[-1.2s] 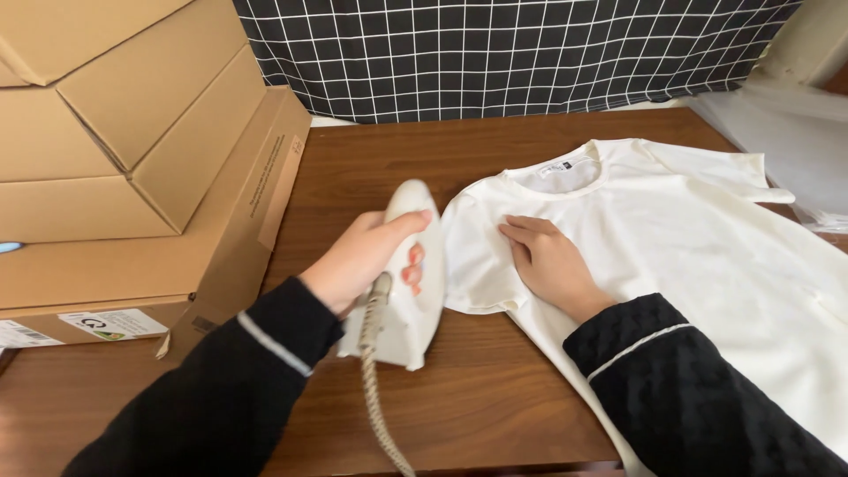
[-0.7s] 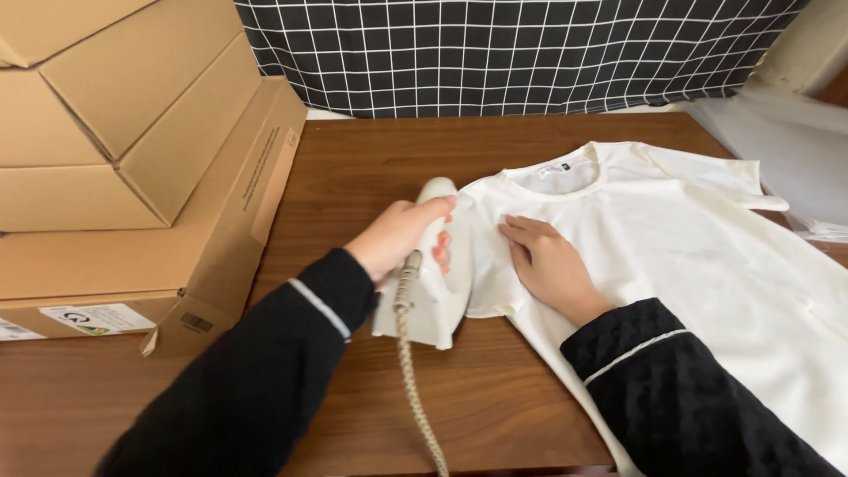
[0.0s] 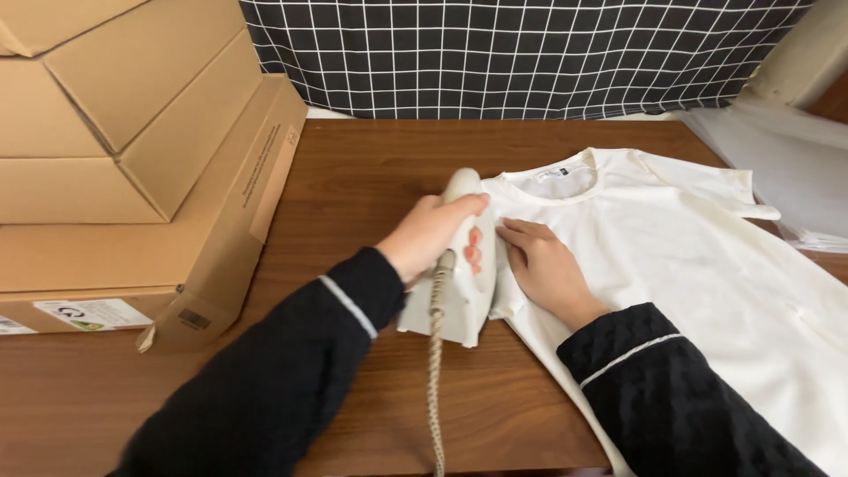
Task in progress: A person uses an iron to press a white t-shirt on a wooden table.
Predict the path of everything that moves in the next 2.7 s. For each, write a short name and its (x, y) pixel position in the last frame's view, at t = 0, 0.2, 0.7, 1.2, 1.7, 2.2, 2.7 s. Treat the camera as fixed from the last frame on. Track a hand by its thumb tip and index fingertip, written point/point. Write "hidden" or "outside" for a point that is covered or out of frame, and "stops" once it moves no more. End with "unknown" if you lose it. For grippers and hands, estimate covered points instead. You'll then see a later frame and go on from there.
white corded iron: (458, 262) (465, 265) (392, 274) (459, 266) (392, 269) (454, 265) (323, 275)
left hand: (498, 214)/(486, 231) (512, 219)/(494, 236) (428, 221)/(423, 236) (504, 218)/(493, 239) (424, 213)/(419, 229) (494, 214)/(483, 236) (343, 262)/(317, 245)

